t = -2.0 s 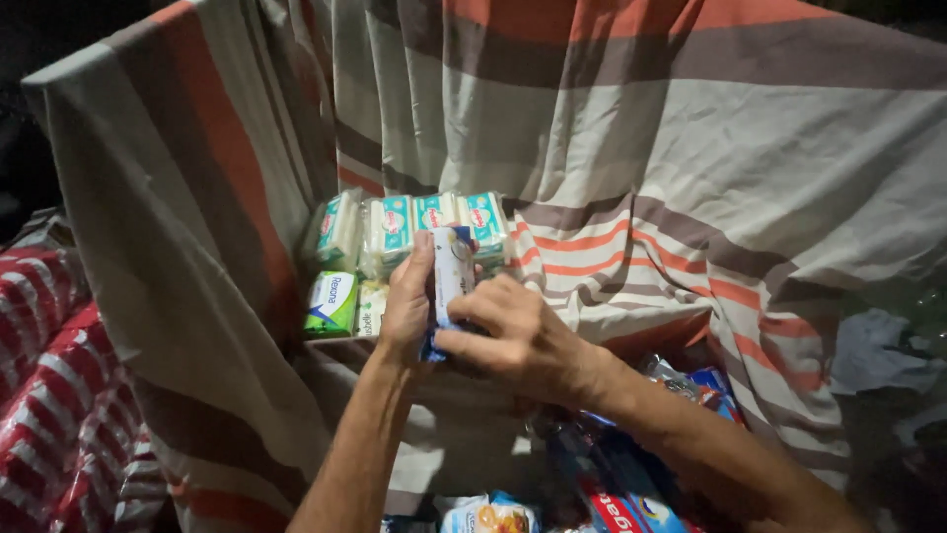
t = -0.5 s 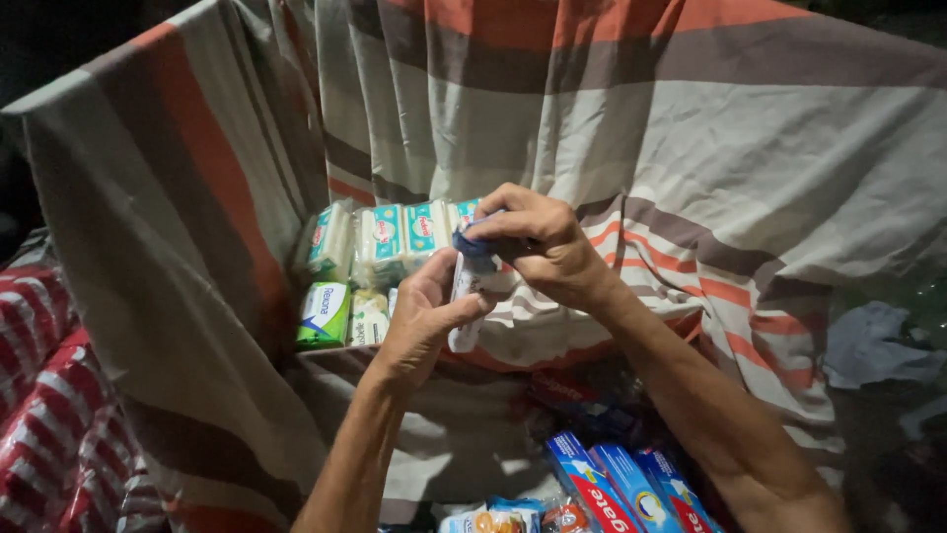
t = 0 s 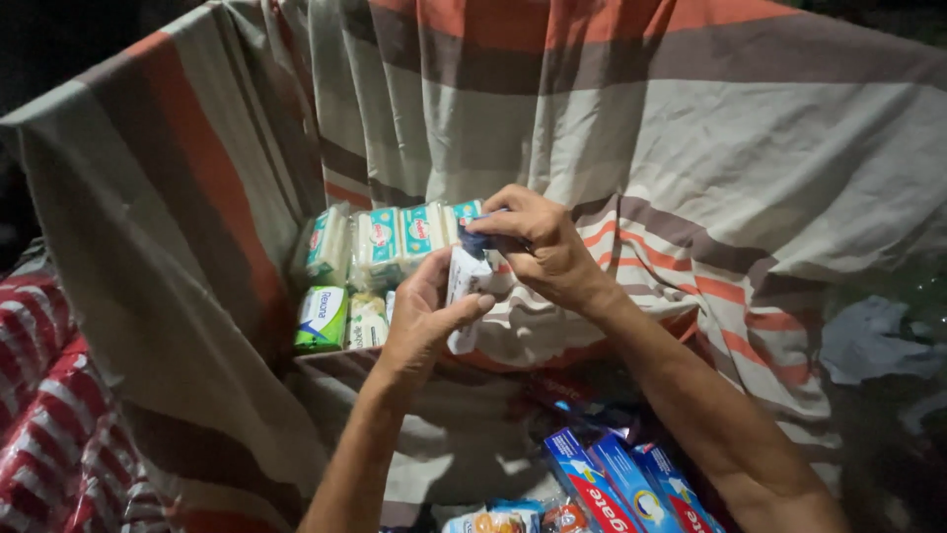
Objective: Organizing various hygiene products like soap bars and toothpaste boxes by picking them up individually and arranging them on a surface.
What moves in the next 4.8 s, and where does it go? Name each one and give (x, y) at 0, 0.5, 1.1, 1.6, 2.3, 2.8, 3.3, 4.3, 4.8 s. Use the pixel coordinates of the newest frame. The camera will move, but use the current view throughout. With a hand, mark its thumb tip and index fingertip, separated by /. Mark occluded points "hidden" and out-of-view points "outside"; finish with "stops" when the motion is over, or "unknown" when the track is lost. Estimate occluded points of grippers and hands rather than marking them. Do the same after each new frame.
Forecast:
white and blue Plusbelle soap bar: (466, 293) (464, 289) (458, 295) (464, 292) (446, 282) (446, 287) (445, 288) (374, 282) (386, 294)
small dark blue cloth: (475, 240) (496, 282) (462, 259) (470, 239) (445, 317) (444, 331) (441, 336) (489, 319) (488, 321)
left hand: (498, 302)/(475, 245) (487, 299)/(461, 238) (497, 303)/(465, 241) (500, 298)/(471, 250) (408, 236)/(468, 250) (419, 239)/(466, 248) (425, 241)/(462, 256) (403, 254)/(359, 253) (401, 299)/(368, 295)
right hand: (491, 232)/(469, 233) (516, 285)/(494, 281) (462, 279)/(458, 267) (497, 248)/(462, 241) (451, 319)/(442, 310) (459, 328)/(443, 321) (448, 340)/(439, 330) (496, 333)/(486, 323) (496, 334)/(489, 324)

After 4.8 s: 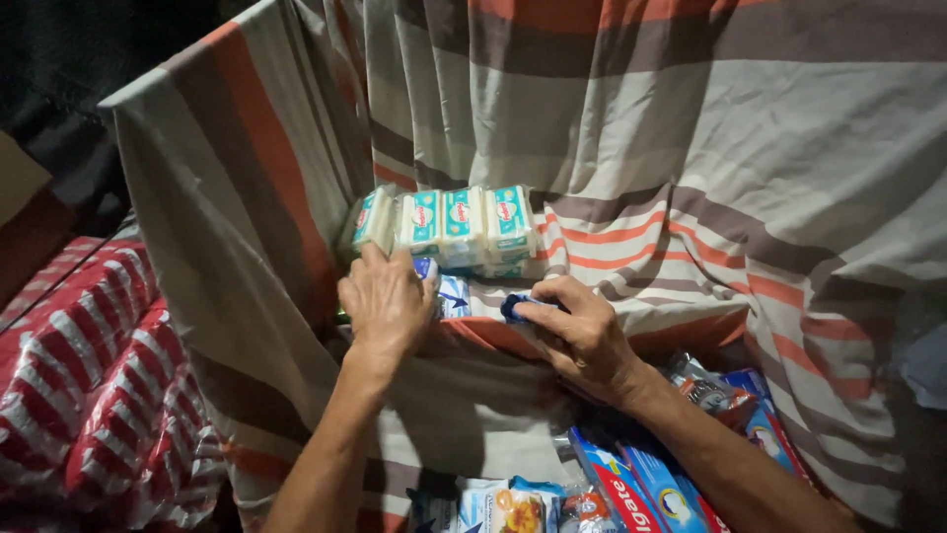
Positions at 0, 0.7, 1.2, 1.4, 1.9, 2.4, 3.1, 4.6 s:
white and blue Plusbelle soap bar: (422, 275) (397, 291) stops
blue Rexona soap bar: (434, 508) (434, 508) (431, 523) (418, 495) (474, 278) (479, 266) stops
small dark blue cloth: (516, 308) (516, 306) (515, 309) (515, 308) (542, 287) (487, 305) (499, 271) (471, 290)
left hand: (436, 281)/(406, 275) (456, 479)/(432, 471) (422, 522)/(426, 501) (429, 487)/(421, 471) (466, 250)/(480, 261) (465, 226)/(492, 233) (461, 227)/(497, 240) (459, 220)/(496, 239)
right hand: (524, 321)/(517, 311) (525, 320)/(518, 304) (527, 321)/(518, 307) (522, 324)/(518, 304) (549, 293)/(542, 283) (492, 311)/(474, 301) (490, 297)/(481, 270) (469, 304)/(458, 289)

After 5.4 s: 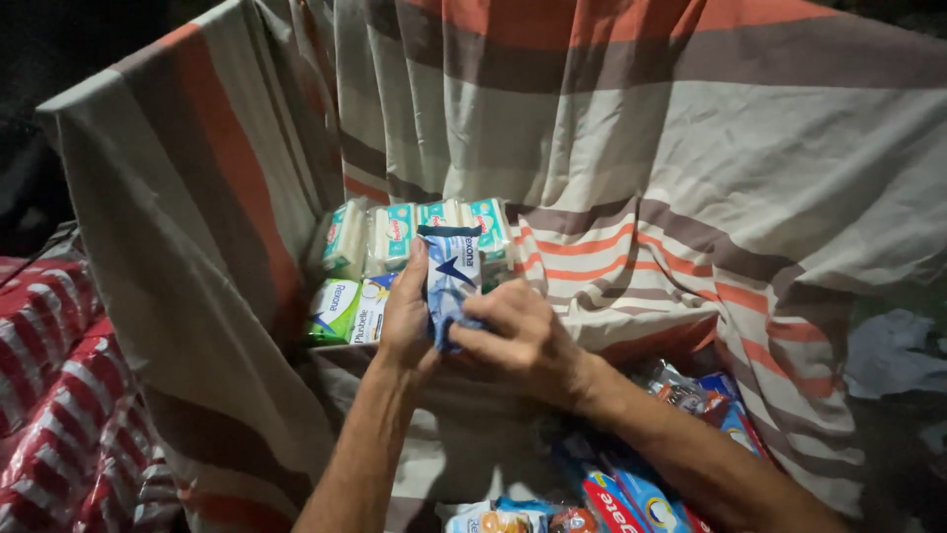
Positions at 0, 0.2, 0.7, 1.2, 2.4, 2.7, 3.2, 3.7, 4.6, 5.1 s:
blue Rexona soap bar: (451, 286) (456, 282) (458, 287) (458, 289) (442, 288) (438, 296) (447, 298) (449, 298) (430, 298) (437, 301)
small dark blue cloth: (459, 327) (500, 253) (484, 271) (493, 275) (486, 253) (452, 306) (489, 285) (476, 256) (461, 338) (449, 418)
left hand: (421, 231)/(462, 249) (421, 224)/(464, 241) (425, 227)/(463, 243) (424, 226)/(460, 250) (409, 219)/(464, 240) (398, 231)/(461, 240) (410, 238)/(462, 239) (419, 228)/(474, 244) (383, 244)/(450, 235) (390, 242)/(452, 237)
right hand: (451, 348)/(450, 326) (496, 258)/(485, 248) (491, 279)/(477, 271) (489, 292)/(470, 284) (492, 271)/(490, 261) (446, 332)/(437, 298) (477, 302)/(462, 291) (487, 268)/(469, 255) (464, 352)/(456, 338) (472, 422)/(456, 423)

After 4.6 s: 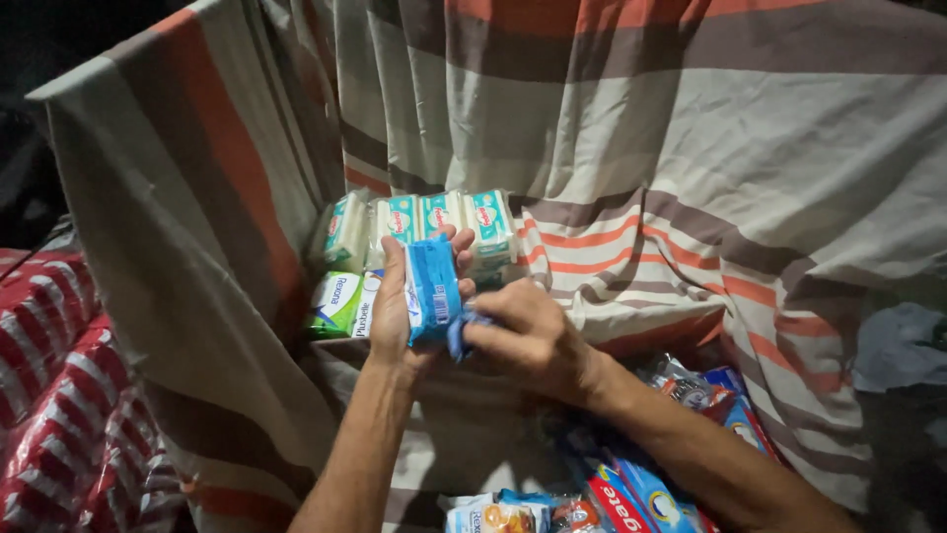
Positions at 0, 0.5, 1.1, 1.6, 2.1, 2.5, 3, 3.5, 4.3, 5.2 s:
blue Rexona soap bar: (432, 292) (438, 295) (440, 290) (440, 291) (428, 287) (439, 289) (457, 264) (461, 265) (471, 287) (458, 275)
small dark blue cloth: (463, 333) (451, 415) (457, 375) (462, 349) (474, 289) (485, 291) (508, 214) (484, 254) (455, 239) (504, 281)
left hand: (384, 237)/(452, 228) (391, 235)/(454, 230) (393, 232)/(458, 226) (394, 235)/(454, 224) (371, 241)/(427, 214) (373, 241)/(448, 222) (458, 245)/(466, 238) (439, 241)/(463, 248) (455, 249)/(471, 241) (440, 237)/(448, 237)
right hand: (466, 348)/(458, 333) (473, 419)/(457, 419) (532, 431)/(509, 422) (476, 380)/(453, 354) (439, 308)/(450, 308) (466, 315)/(475, 315) (516, 224)/(499, 217) (481, 262)/(469, 251) (468, 263)/(444, 234) (509, 295)/(482, 288)

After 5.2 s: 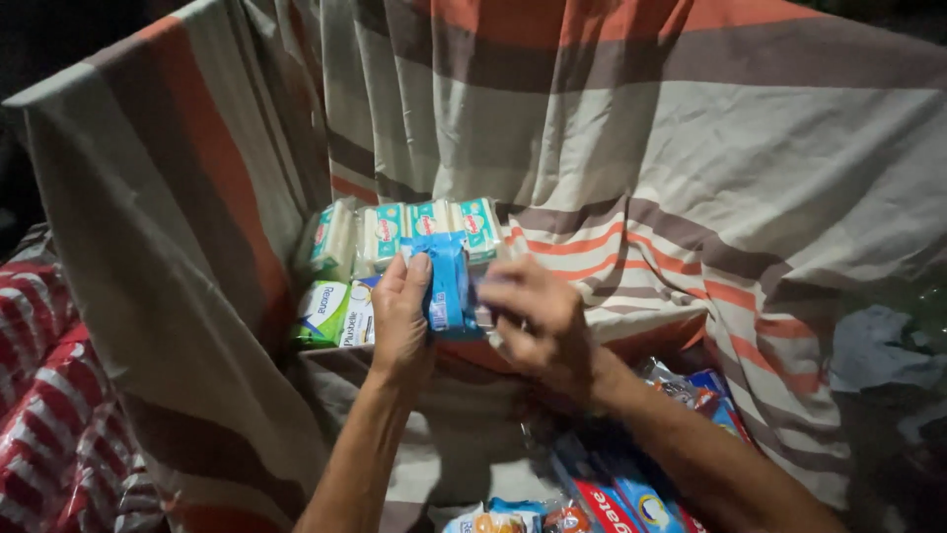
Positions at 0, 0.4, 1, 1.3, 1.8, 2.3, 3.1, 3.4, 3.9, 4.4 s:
blue Rexona soap bar: (445, 286) (443, 289) (435, 282) (442, 286) (442, 290) (444, 291) (447, 302) (439, 298) (455, 302) (457, 280)
small dark blue cloth: (491, 292) (442, 345) (439, 322) (462, 247) (469, 237) (482, 226) (488, 230) (463, 334) (502, 239) (511, 225)
left hand: (427, 248)/(436, 248) (422, 259)/(428, 262) (414, 249)/(424, 249) (420, 246)/(431, 249) (420, 247)/(435, 253) (426, 246)/(439, 260) (426, 259)/(447, 264) (418, 249)/(435, 274) (434, 255)/(456, 261) (462, 267)/(430, 231)
right hand: (496, 305)/(470, 299) (442, 360)/(432, 360) (432, 339)/(431, 325) (476, 265)/(463, 250) (486, 256)/(468, 242) (495, 248)/(485, 237) (505, 246)/(484, 223) (468, 359)/(448, 340) (465, 259)/(472, 238) (483, 243)/(492, 230)

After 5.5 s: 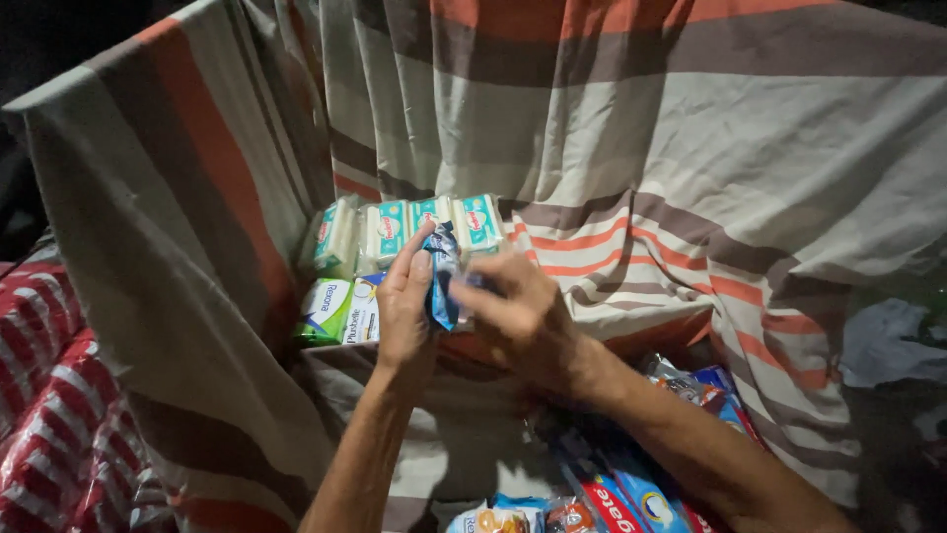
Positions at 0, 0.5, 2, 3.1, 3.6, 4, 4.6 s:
blue Rexona soap bar: (442, 277) (441, 281) (417, 282) (419, 287) (452, 272) (458, 251) (470, 263)
small dark blue cloth: (463, 286) (477, 253) (431, 324) (427, 278) (482, 248) (502, 250) (498, 207)
left hand: (425, 251)/(429, 218) (422, 249)/(441, 229) (392, 241)/(438, 238) (392, 245)/(434, 236) (411, 224)/(440, 227) (428, 215)/(464, 220) (448, 225)/(472, 239)
right hand: (465, 300)/(444, 288) (488, 264)/(477, 254) (423, 344)/(415, 337) (445, 301)/(427, 285) (475, 264)/(476, 258) (466, 268)/(477, 249) (502, 224)/(506, 233)

